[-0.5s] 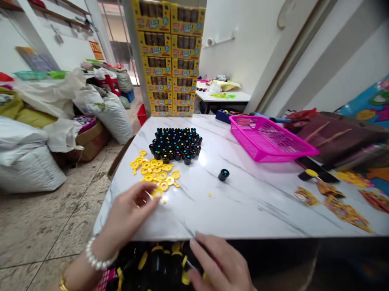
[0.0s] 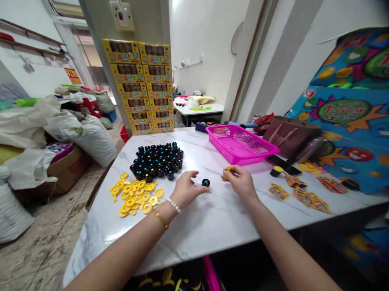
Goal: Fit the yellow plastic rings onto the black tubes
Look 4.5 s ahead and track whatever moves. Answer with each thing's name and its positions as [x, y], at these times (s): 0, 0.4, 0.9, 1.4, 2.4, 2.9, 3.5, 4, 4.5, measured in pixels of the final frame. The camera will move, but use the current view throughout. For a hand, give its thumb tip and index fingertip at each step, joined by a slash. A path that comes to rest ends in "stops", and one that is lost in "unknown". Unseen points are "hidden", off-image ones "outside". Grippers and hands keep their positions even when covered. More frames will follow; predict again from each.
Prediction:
black tube: [205, 184] [190, 190] [192, 195] [191, 196] [195, 196] [196, 190] outside stops
yellow plastic ring: [226, 175] [220, 185] [199, 194] [199, 195] [202, 196] [198, 185] [186, 279] outside outside
left hand: [208, 190]/[201, 176] [192, 194]/[193, 187] [193, 199]/[192, 196] [194, 199]/[193, 200] [195, 201]/[197, 198] [191, 195]/[192, 189] [117, 243]/[122, 239] [148, 231]/[148, 232] [144, 231]/[145, 228]
right hand: [222, 173]/[223, 174] [215, 179]/[215, 179] [192, 183]/[197, 188] [190, 185]/[196, 188] [190, 190]/[194, 191] [189, 198]/[189, 185] outside/[161, 288] [193, 209]/[194, 210] [166, 190]/[161, 189]

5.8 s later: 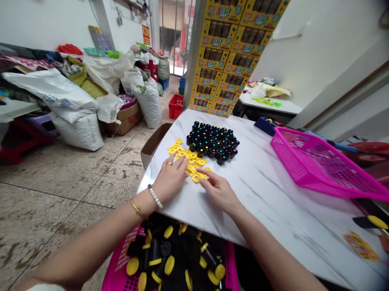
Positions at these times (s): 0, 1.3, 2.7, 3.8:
left hand: [188, 176]/[193, 165] [180, 169]/[185, 164] [192, 165]/[190, 166] [189, 168]/[188, 168]
right hand: [200, 180]/[195, 175] [187, 175]/[187, 177] [194, 168]/[193, 168] [200, 159]/[197, 162]

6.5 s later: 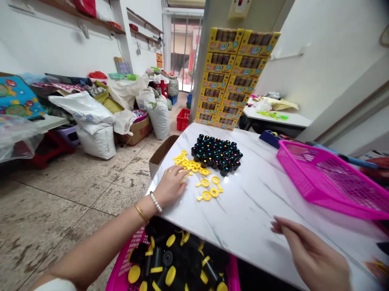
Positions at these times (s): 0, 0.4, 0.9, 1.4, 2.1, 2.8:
pile of yellow plastic rings: [194, 170] [197, 170] [188, 169] [188, 174] [195, 181] [194, 182]
left hand: [184, 182]/[189, 173] [194, 177]/[197, 174] [222, 211]/[225, 188] [210, 198]/[211, 193] [197, 172]/[195, 168] [210, 185]/[210, 177]
right hand: [273, 219]/[269, 211] [223, 190]/[217, 187] [226, 171]/[231, 171] [222, 182]/[219, 183] [221, 182]/[218, 184] [218, 182]/[216, 180]

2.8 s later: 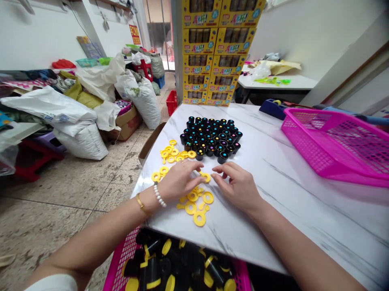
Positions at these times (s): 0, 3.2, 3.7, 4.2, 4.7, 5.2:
pile of yellow plastic rings: [185, 179] [172, 169] stops
black tube: hidden [209, 155] [209, 155] [209, 155] [209, 155] [199, 155]
left hand: [205, 180]/[204, 170] outside [283, 267]/[288, 274] [222, 175]/[221, 167] [206, 214]/[213, 211] [207, 158]/[197, 151]
right hand: [215, 175]/[213, 171] outside outside outside [238, 175]/[235, 169] [234, 174]/[239, 173]

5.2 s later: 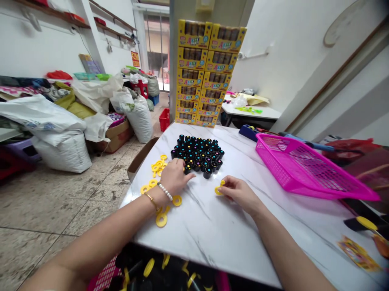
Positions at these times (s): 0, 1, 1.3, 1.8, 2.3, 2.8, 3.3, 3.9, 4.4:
yellow plastic ring: [219, 190] [209, 195] [209, 196] [209, 198] [208, 197] [208, 199] hidden hidden hidden
black tube: [187, 170] [204, 197] [204, 197] [203, 197] [203, 199] [206, 205] hidden hidden hidden
black tube: [207, 173] [207, 173] [207, 173] [207, 173] [207, 173] [207, 173] [207, 173] [193, 183] [175, 196]
left hand: [194, 173]/[185, 166] [213, 204]/[209, 201] [213, 201]/[210, 201] [213, 204]/[211, 195] [211, 202]/[209, 204] [212, 208]/[201, 216] [204, 188]/[202, 186] [212, 176]/[207, 172] [175, 202]/[173, 190]
right hand: [216, 187]/[221, 187] [210, 190]/[216, 193] [208, 191]/[215, 193] [209, 190]/[214, 193] [205, 194]/[213, 195] [205, 212]/[199, 197] unknown

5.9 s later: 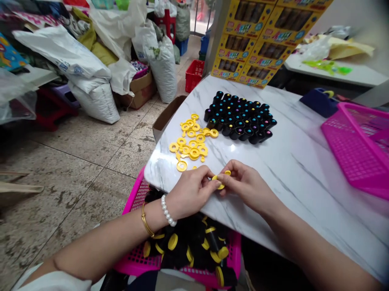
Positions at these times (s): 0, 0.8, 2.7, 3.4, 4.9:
black tube: hidden hidden [211, 165] [206, 184] [221, 181]
yellow plastic ring: hidden hidden hidden [216, 183] [225, 185]
left hand: [221, 183]/[216, 184] [223, 191]/[219, 179] [207, 164]/[210, 152] [209, 190]/[211, 178] [228, 178]/[223, 185]
right hand: [217, 175]/[225, 177] [226, 170]/[222, 176] [252, 214]/[240, 205] [220, 190]/[216, 174] [224, 176]/[225, 178]

